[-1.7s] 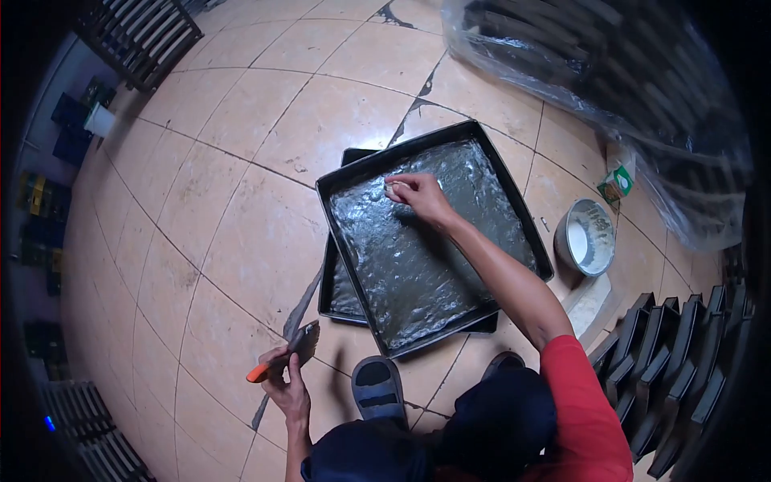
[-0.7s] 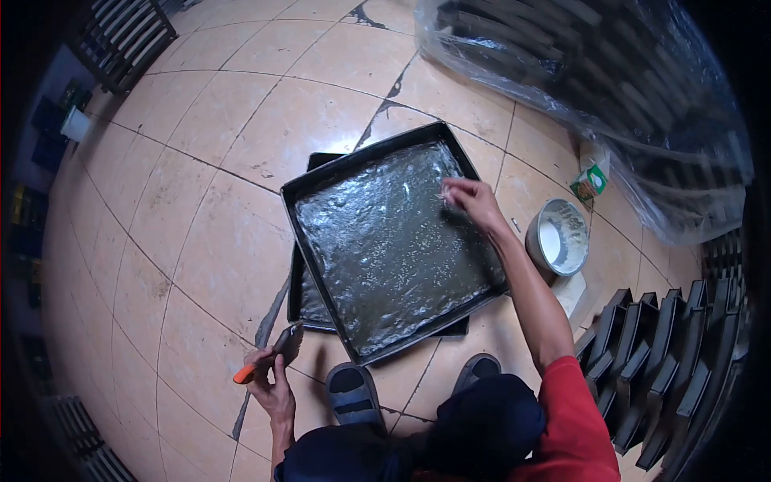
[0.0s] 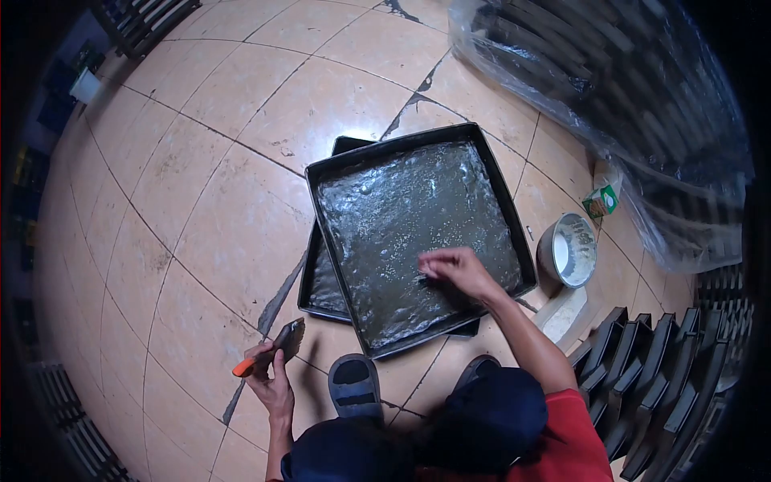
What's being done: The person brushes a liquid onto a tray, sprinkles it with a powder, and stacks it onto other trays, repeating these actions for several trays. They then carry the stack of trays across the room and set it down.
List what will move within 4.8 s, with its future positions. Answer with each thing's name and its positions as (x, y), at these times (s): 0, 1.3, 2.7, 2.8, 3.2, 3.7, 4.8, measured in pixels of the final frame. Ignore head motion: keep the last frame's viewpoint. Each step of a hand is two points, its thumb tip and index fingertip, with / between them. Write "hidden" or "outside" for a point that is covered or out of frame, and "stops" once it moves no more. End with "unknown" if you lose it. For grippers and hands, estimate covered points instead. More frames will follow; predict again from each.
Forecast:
square dark baking tray with dough: (418, 236) (418, 230) (710, 403) (700, 404) (700, 404) (700, 404) hidden
brush with orange handle: (273, 348) (280, 363) (386, 207) (401, 237) (478, 312) (609, 246) (447, 256)
left hand: (280, 354)/(267, 347) (282, 364)/(268, 358) (380, 210)/(375, 188) (409, 238)/(399, 220) (475, 321)/(486, 306) (329, 270)/(316, 241) (308, 313)/(301, 295)
right hand: (434, 258)/(423, 251) (521, 255)/(520, 224) unknown

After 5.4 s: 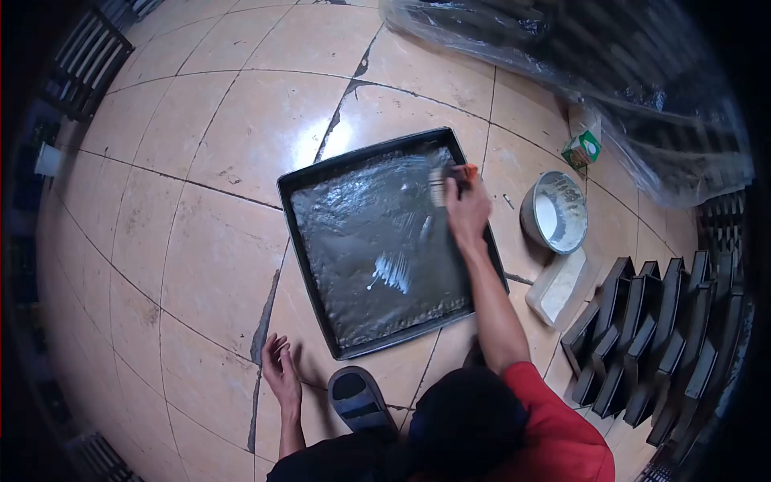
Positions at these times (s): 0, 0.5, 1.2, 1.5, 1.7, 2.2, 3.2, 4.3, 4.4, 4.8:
brush with orange handle: (453, 180) (385, 294) (440, 149) (388, 337) (319, 226) (345, 255) (334, 230) (330, 231) (328, 232) (312, 244)
left hand: (288, 345)/(279, 330) (294, 333)/(285, 319) (299, 347)/(293, 333) (295, 361)/(290, 349) (304, 349)/(300, 336) (307, 353)/(303, 341) (370, 303)/(352, 271) (370, 301)/(349, 268) (370, 301)/(349, 268) (360, 290)/(334, 262)
right hand: (421, 193)/(426, 184) (398, 295)/(396, 283) (444, 169)/(438, 152) (400, 327)/(382, 328) (333, 241)/(326, 228) (362, 260)/(345, 248) (319, 254)/(313, 254) (320, 256)/(314, 253) (320, 256)/(313, 253) (313, 237)/(297, 237)

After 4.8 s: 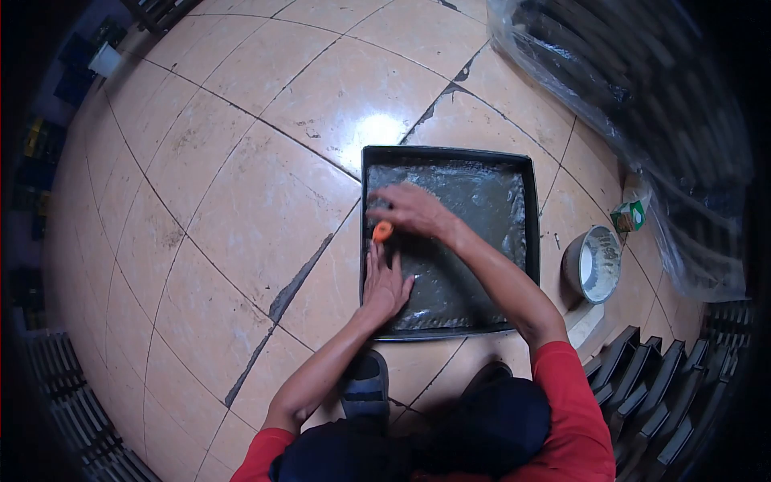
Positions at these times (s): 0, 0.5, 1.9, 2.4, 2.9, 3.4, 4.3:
brush with orange handle: (387, 219) (394, 324) (522, 251) (548, 275) (537, 271) (537, 266) (559, 265)
left hand: (411, 279)/(395, 244) (312, 327)/(299, 302) (371, 288)/(372, 265) (489, 277)/(503, 253) unknown
right hand: (390, 213)/(375, 207) (397, 325)/(383, 319) (522, 248)/(522, 248) (533, 252)/(534, 254) (521, 251)/(523, 251) (524, 248)/(526, 247) (549, 262)/(561, 246)

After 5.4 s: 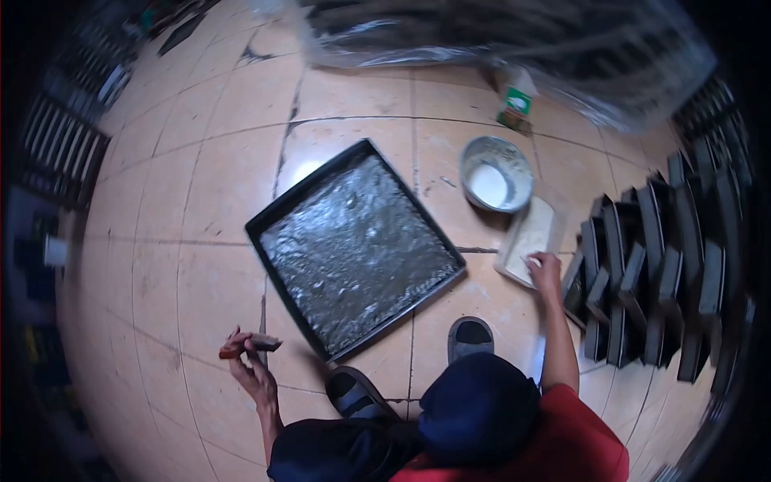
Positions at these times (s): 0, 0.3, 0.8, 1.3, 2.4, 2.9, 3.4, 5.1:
brush with orange handle: (252, 346) (245, 372) (252, 398) (252, 387) (253, 390) (253, 397) (254, 397) (178, 322)
left hand: (247, 341)/(248, 338) (243, 367)/(243, 365) (250, 392)/(251, 390) (251, 381)/(251, 378) (252, 385)/(251, 383) (251, 392)/(252, 390) (252, 391)/(253, 389) (167, 320)/(177, 312)
right hand: (528, 262)/(531, 256) (474, 245)/(470, 241) (304, 230)/(299, 229) (364, 257)/(357, 252) (348, 202)/(341, 197) (345, 251)/(337, 249) (371, 260)/(365, 256) unknown

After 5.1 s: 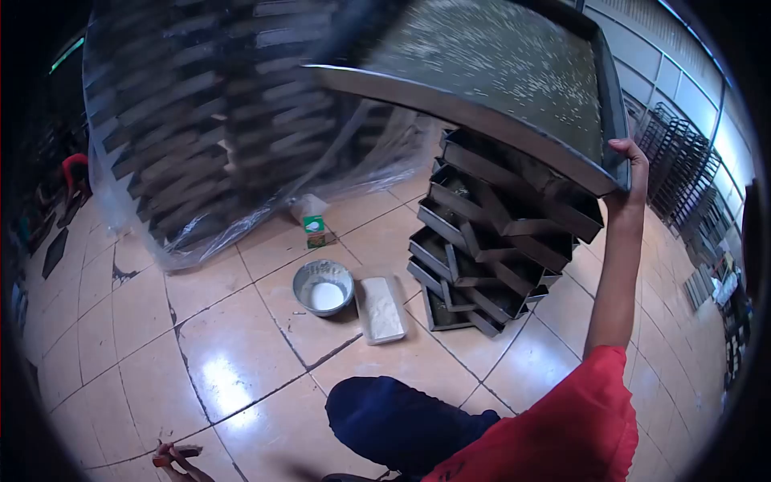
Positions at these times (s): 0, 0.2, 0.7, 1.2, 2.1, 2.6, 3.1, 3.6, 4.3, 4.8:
square dark baking tray with dough: (488, 78) (536, 105) (521, 112) (521, 112) (521, 112) (521, 112) (521, 112) (521, 112) (521, 112) hidden
brush with orange handle: (177, 454) (178, 436) (218, 404) (289, 393) (324, 286) (333, 279) (333, 276) (335, 278) (344, 278) (347, 281)
left hand: (169, 451)/(173, 452) (171, 431)/(171, 429) (218, 395)/(217, 393) (298, 395)/(287, 376) outside/(271, 479) outside/(264, 478) (233, 450)/(227, 439) (246, 451)/(240, 442) (252, 445)/(245, 436) (185, 432)/(178, 421)
right hand: (614, 142)/(603, 116) (626, 155)/(617, 128) (616, 223)/(616, 217) (292, 388)/(274, 371) (315, 279)/(317, 278) (328, 264)/(334, 263) (328, 261)/(334, 264) (325, 268)/(331, 268) (341, 262)/(346, 263) (314, 242)/(314, 236)

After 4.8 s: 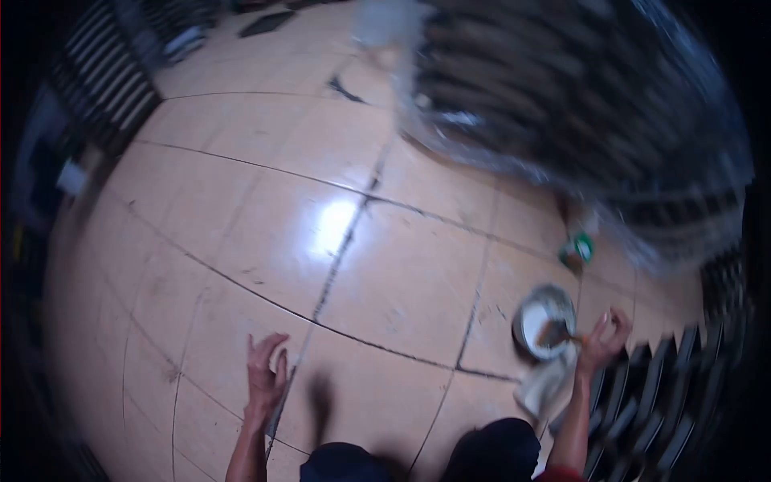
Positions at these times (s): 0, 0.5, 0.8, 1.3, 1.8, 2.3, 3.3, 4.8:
left hand: (283, 355)/(286, 340) outside unknown
right hand: (605, 318)/(611, 314) (587, 411)/(575, 406) unknown

